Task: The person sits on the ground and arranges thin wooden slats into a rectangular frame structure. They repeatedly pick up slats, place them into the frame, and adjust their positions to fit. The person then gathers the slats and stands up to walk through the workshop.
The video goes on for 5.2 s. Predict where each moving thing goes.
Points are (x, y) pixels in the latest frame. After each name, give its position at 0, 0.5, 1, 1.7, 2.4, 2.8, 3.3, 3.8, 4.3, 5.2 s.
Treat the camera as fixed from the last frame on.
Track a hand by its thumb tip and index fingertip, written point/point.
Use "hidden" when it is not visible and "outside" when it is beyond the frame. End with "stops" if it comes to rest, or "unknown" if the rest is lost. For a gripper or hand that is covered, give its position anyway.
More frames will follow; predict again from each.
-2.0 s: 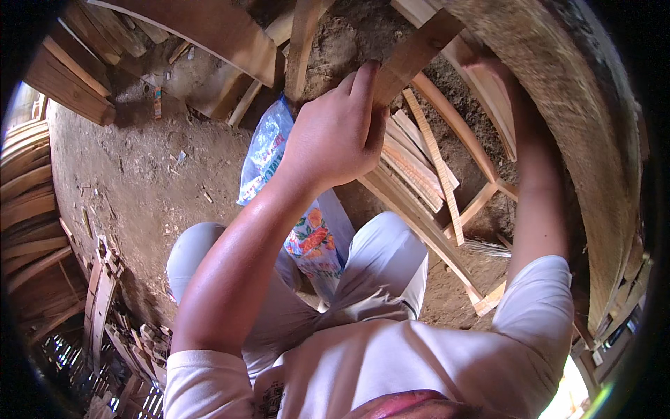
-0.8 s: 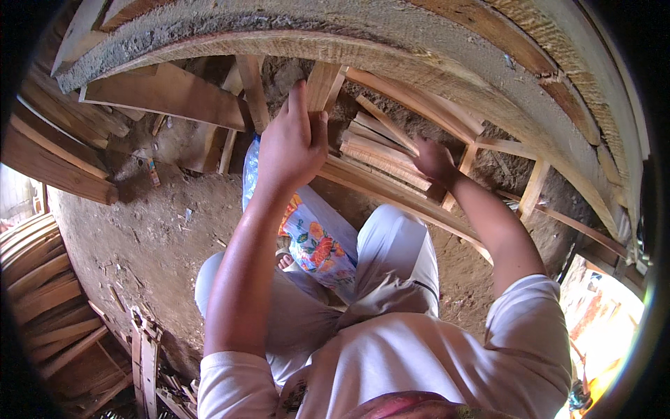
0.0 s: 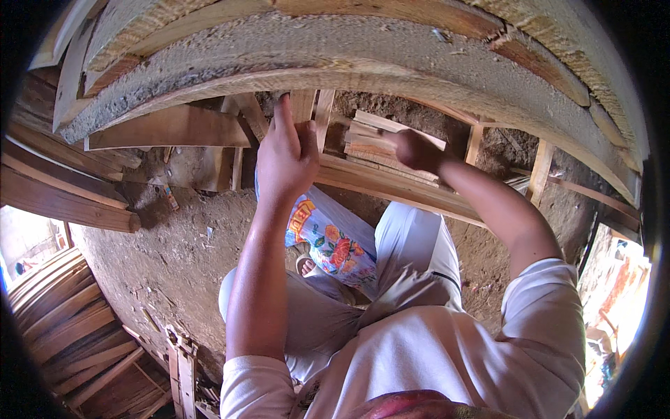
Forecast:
long thin wooden slat: (403, 139) (386, 153) (379, 150) (400, 103) stops
bundle of short wooden slats: (392, 147) (392, 147) (392, 147) (390, 142) (386, 157) (393, 133) (401, 134) (391, 159) (391, 321) (407, 278)
left hand: (308, 126)/(287, 99) (307, 126)/(287, 100) (309, 125)/(288, 101) (309, 124)/(287, 99) (309, 124)/(286, 98) (309, 124)/(286, 101) (310, 122)/(287, 98) (294, 127)/(286, 101) (405, 322)/(415, 266) (378, 220)/(403, 210)
right hand: (398, 149)/(378, 131) (394, 166)/(392, 159) (402, 151)/(396, 150) (396, 162)/(399, 124) (393, 172)/(391, 152) (402, 148)/(403, 126) (405, 140)/(401, 121) (432, 163)/(419, 131) (406, 311)/(411, 277) (402, 258)/(411, 241)

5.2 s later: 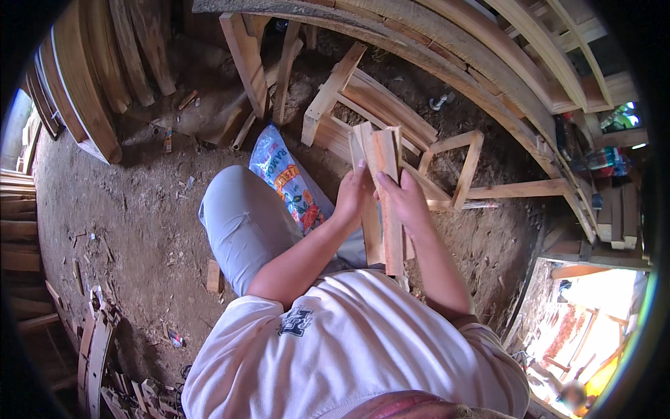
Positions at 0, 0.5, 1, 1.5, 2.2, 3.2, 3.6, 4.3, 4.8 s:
bundle of short wooden slats: (381, 194) (372, 200) (376, 211) (374, 210) (384, 120) (433, 45) (431, 40) (448, 31) (492, 67)
left hand: (360, 162)/(375, 167) (357, 164)/(376, 168) (371, 178)/(382, 186) (385, 202)/(387, 190) (435, 149)/(424, 127) (408, 29)/outside (402, 25)/outside (412, 7)/outside (330, 92)/(322, 69)
right hand: (380, 173)/(382, 177) (369, 178)/(379, 173) (381, 194)/(380, 186) (391, 192)/(388, 189) (412, 203)/(451, 147) (501, 72)/(528, 54) (512, 70)/(521, 72) (510, 67)/(526, 71) (409, 151)/(413, 147)

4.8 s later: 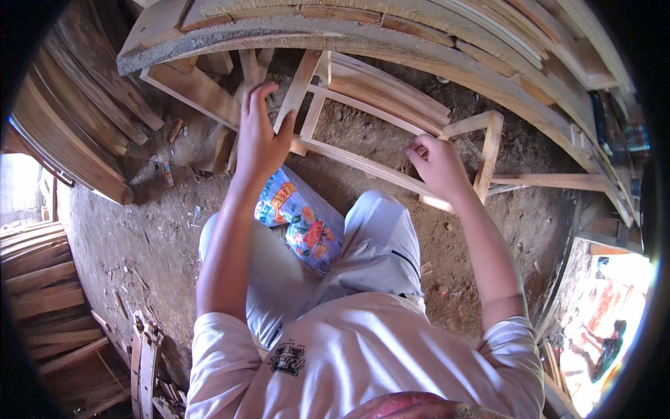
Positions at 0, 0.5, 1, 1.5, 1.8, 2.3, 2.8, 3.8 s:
long thin wooden slat: (372, 110) (380, 113) (363, 143) (363, 142) (362, 155) stops
left hand: (291, 110)/(272, 87) (294, 118)/(283, 113) (290, 119)/(283, 119) stops
right hand: (410, 153)/(416, 146) (388, 124)/(389, 116) (385, 157)/(384, 151) (378, 156)/(379, 153) (387, 176)/(384, 170) (391, 158)/(386, 154) (405, 107)/(404, 100) (388, 158)/(392, 157)

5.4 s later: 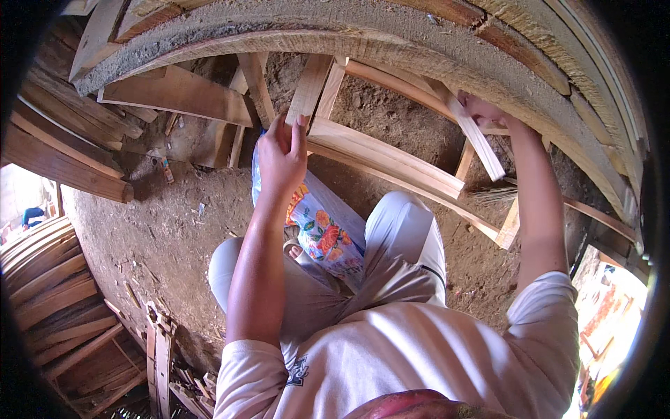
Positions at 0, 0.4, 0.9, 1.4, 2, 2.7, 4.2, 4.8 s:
long thin wooden slat: (468, 126) (443, 135) (415, 123) (392, 136) (393, 142) stops
right hand: (471, 109)/(468, 103) (472, 148)/(463, 139) (454, 134)/(443, 128) (431, 151)/(430, 149) (428, 134)/(431, 135) (423, 94)/(432, 95) (421, 137)/(424, 137) (416, 151)/(415, 139)

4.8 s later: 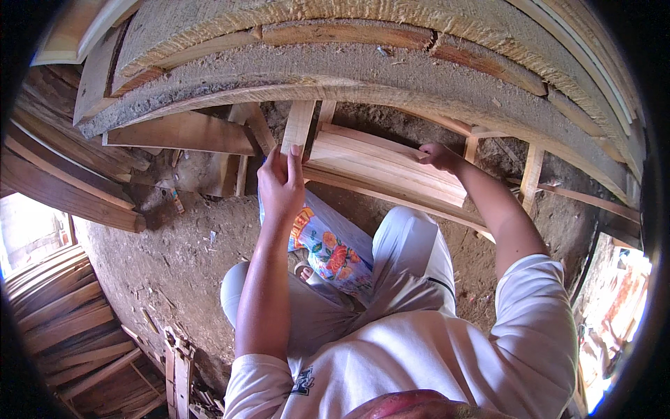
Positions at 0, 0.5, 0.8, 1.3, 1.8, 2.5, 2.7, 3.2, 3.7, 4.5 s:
long thin wooden slat: hidden hidden hidden hidden hidden (391, 117) (394, 129) (395, 138) stops
right hand: (418, 163)/(417, 151) (414, 164)/(412, 154) (421, 159)/(419, 147) (427, 96)/(437, 92) (483, 83)/(490, 81) (426, 128)/(431, 125) (427, 141)/(432, 140) (426, 147)/(425, 140) (431, 87)/(439, 83) (437, 118)/(451, 111)

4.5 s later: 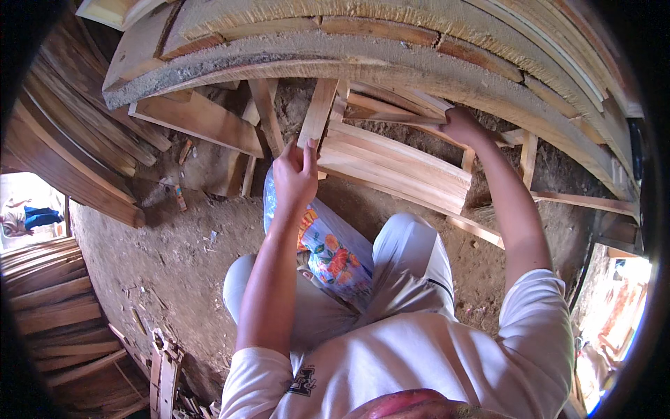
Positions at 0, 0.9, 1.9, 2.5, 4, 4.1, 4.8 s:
long thin wooden slat: (414, 122) (398, 133) (401, 140) stops
long thin wooden slat: hidden hidden hidden (415, 119) (403, 130) stops
left hand: (310, 140)/(306, 144) (307, 142)/(306, 153) (307, 146)/(305, 151) (309, 141)/(306, 147) (305, 142)/(305, 159) (305, 142)/(305, 159) (306, 143)/(307, 153)
right hand: (437, 130)/(449, 124) (428, 145)/(427, 143) (444, 109)/(455, 104) (441, 130)/(450, 125) (428, 147)/(427, 136) (427, 148)/(426, 136) (461, 149)/(471, 152)

